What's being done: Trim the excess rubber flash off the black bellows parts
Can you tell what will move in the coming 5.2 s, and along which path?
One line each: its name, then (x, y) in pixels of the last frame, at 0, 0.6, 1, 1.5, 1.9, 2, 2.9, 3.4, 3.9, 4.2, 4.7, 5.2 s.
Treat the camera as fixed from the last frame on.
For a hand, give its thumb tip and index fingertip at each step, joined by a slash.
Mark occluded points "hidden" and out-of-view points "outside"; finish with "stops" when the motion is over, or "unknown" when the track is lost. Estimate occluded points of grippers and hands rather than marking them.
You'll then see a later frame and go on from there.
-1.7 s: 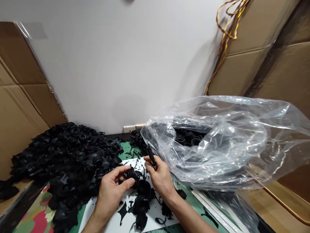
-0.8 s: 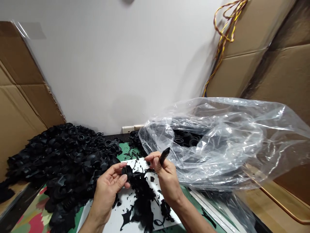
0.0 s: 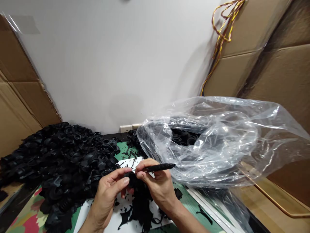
black rubber bellows part: (130, 179) (128, 184) (123, 174) (123, 176) (126, 184) (126, 186) (110, 166) (120, 167) (125, 172) stops
black-handled trimming tool: (156, 168) (150, 164) (154, 161) (133, 172) (128, 180) (127, 182) (225, 215) (210, 202) (198, 191) (135, 166) (140, 161) (135, 163)
left hand: (130, 176)/(131, 169) (128, 172)/(129, 175) (121, 167)/(125, 166) (124, 169)/(126, 167) (127, 176)/(128, 173) (126, 175)/(128, 175) (107, 161)/(113, 158) (124, 171)/(122, 160) (129, 177)/(127, 164) (133, 181)/(131, 166) (132, 180)/(129, 167) (132, 180)/(129, 167)
right hand: (138, 172)/(138, 172) (134, 177)/(137, 182) (140, 172)/(142, 176) (133, 175)/(131, 176) (136, 180)/(131, 181) (135, 182)/(130, 183) (184, 199)/(174, 198) unknown

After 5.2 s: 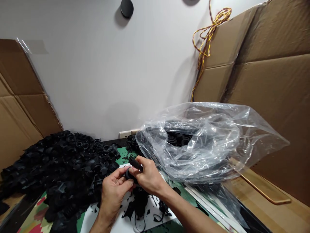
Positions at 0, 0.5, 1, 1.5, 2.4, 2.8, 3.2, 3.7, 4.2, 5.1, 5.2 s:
black rubber bellows part: (130, 174) (128, 172) (129, 176) (134, 179) (135, 178) (137, 175) (134, 178) (134, 180) (135, 172) (137, 181) (136, 181)
black-handled trimming tool: (136, 164) (145, 163) (141, 168) (139, 173) (141, 171) (149, 164) (140, 174) (139, 174) (148, 164) (143, 174) (154, 161)
left hand: (135, 180)/(131, 169) (134, 175)/(128, 167) (132, 175)/(133, 174) (131, 181)/(134, 185) (134, 179)/(137, 182) (130, 180)/(132, 174) (134, 174)/(133, 180) (130, 182)/(135, 181) (140, 177)/(137, 170) (140, 186)/(142, 181) (136, 183)/(140, 181)
right hand: (132, 169)/(136, 172) (134, 171)/(133, 171) (139, 175)/(135, 176) (140, 177)/(140, 182) (142, 176)/(142, 180) (144, 167)/(144, 172) (142, 177)/(139, 179) (142, 178)/(140, 180) (140, 169)/(140, 173) (143, 175)/(144, 174) (146, 164)/(148, 168)

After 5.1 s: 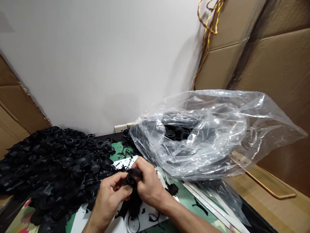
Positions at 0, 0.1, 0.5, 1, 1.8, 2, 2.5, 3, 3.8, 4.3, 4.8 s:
black rubber bellows part: (129, 182) (127, 183) (124, 180) (127, 180) (120, 184) (120, 185) (122, 184) (124, 183) (123, 186) (120, 185) (121, 184)
black-handled trimming tool: (136, 173) (148, 159) (150, 156) (133, 184) (144, 166) (145, 163) (143, 167) (139, 171) (142, 165) (144, 164) (141, 167)
left hand: (132, 187)/(134, 182) (127, 186)/(132, 182) (122, 184)/(130, 179) (131, 188)/(134, 180) (120, 190)/(126, 180) (119, 192)/(125, 179) (121, 193)/(126, 178) (123, 191)/(128, 179) (121, 192)/(128, 187) (120, 189)/(126, 187) (120, 189)/(127, 187)
right hand: (136, 175)/(137, 174) (140, 163)/(142, 167) (139, 156)/(142, 167) (136, 179)/(129, 178) (135, 167)/(143, 174) (136, 164)/(142, 172) (133, 169)/(136, 178) (132, 174)/(137, 182) (140, 171)/(141, 172) (136, 165)/(144, 172) (134, 169)/(140, 177)

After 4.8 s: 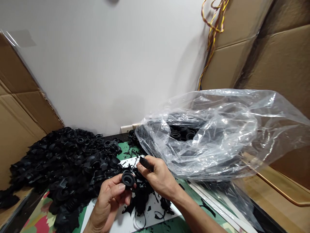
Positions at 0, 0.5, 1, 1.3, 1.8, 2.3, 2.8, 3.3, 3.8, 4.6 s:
black rubber bellows part: (128, 179) (131, 183) (132, 184) (128, 183) (126, 180) (126, 180) (122, 175) (129, 180) (102, 175) (125, 180)
black-handled trimming tool: (147, 165) (137, 183) (143, 170) (152, 158) (150, 161) (149, 162) (147, 165) (138, 178) (153, 159) (142, 177)
left hand: (128, 184)/(134, 183) (132, 187)/(136, 186) (130, 189)/(137, 183) (127, 187)/(134, 184) (125, 185)/(131, 172) (125, 187)/(130, 172) (122, 175)/(126, 165) (130, 181)/(131, 177) (93, 170)/(100, 176) (121, 175)/(124, 172)
right hand: (140, 166)/(146, 174) (142, 180)/(133, 181) (143, 173)/(142, 173) (145, 159)/(148, 166) (141, 161)/(147, 169) (139, 164)/(144, 171) (136, 168)/(139, 173) (141, 181)/(143, 185) (141, 160)/(151, 169) (130, 179)/(134, 187)

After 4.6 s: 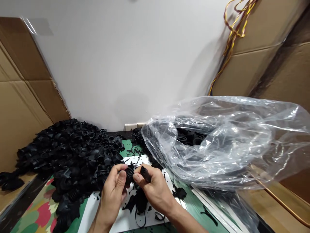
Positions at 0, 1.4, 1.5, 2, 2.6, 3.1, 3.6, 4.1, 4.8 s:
black rubber bellows part: (129, 175) (131, 173) (131, 172) (131, 174) (130, 173) (127, 175) (126, 180) (126, 181) (126, 183)
black-handled trimming tool: (146, 175) (150, 166) (150, 166) (149, 166) (148, 166) (152, 162) (162, 161) (155, 165) (154, 168)
left hand: (125, 170)/(127, 168) (131, 175)/(127, 168) (130, 175)/(126, 168) (130, 175)/(127, 172) (130, 173)/(126, 169) (129, 176)/(126, 172) (131, 179)/(129, 179) (131, 180)/(129, 184) (133, 180)/(132, 184)
right hand: (134, 175)/(137, 183) (134, 171)/(141, 176) (134, 171)/(141, 176) (133, 171)/(140, 176) (133, 170)/(139, 177) (140, 162)/(141, 167) (154, 157)/(148, 168) (137, 174)/(140, 171) (137, 175)/(137, 177)

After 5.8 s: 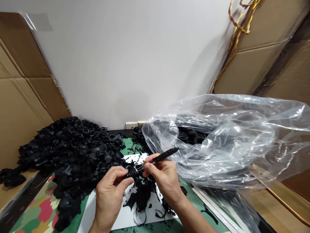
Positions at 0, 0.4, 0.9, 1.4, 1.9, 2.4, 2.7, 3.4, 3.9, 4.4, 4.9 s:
black rubber bellows part: (128, 174) (125, 173) (133, 171) (132, 171) (133, 173) (130, 175) (125, 176) (127, 178) (128, 181) (128, 178) (128, 178)
black-handled trimming tool: (160, 157) (154, 156) (145, 162) (145, 162) (146, 162) (145, 161) (149, 154) (156, 163) (152, 189) (163, 158) (158, 163)
left hand: (131, 177)/(128, 176) (123, 166)/(124, 168) (136, 178)/(128, 164) (133, 175)/(130, 165) (133, 176)/(134, 165) (132, 174)/(129, 169) (131, 173)/(128, 172) (131, 175)/(131, 173) (135, 179)/(134, 179) (132, 177)/(131, 174) (132, 177)/(132, 174)
right hand: (144, 162)/(146, 163) (144, 162)/(141, 165) (136, 168)/(141, 175) (134, 168)/(140, 174) (136, 167)/(141, 175) (135, 169)/(142, 176) (141, 160)/(139, 164) (141, 167)/(140, 170) (141, 172)/(136, 177) (149, 162)/(147, 165) (144, 168)/(142, 170)

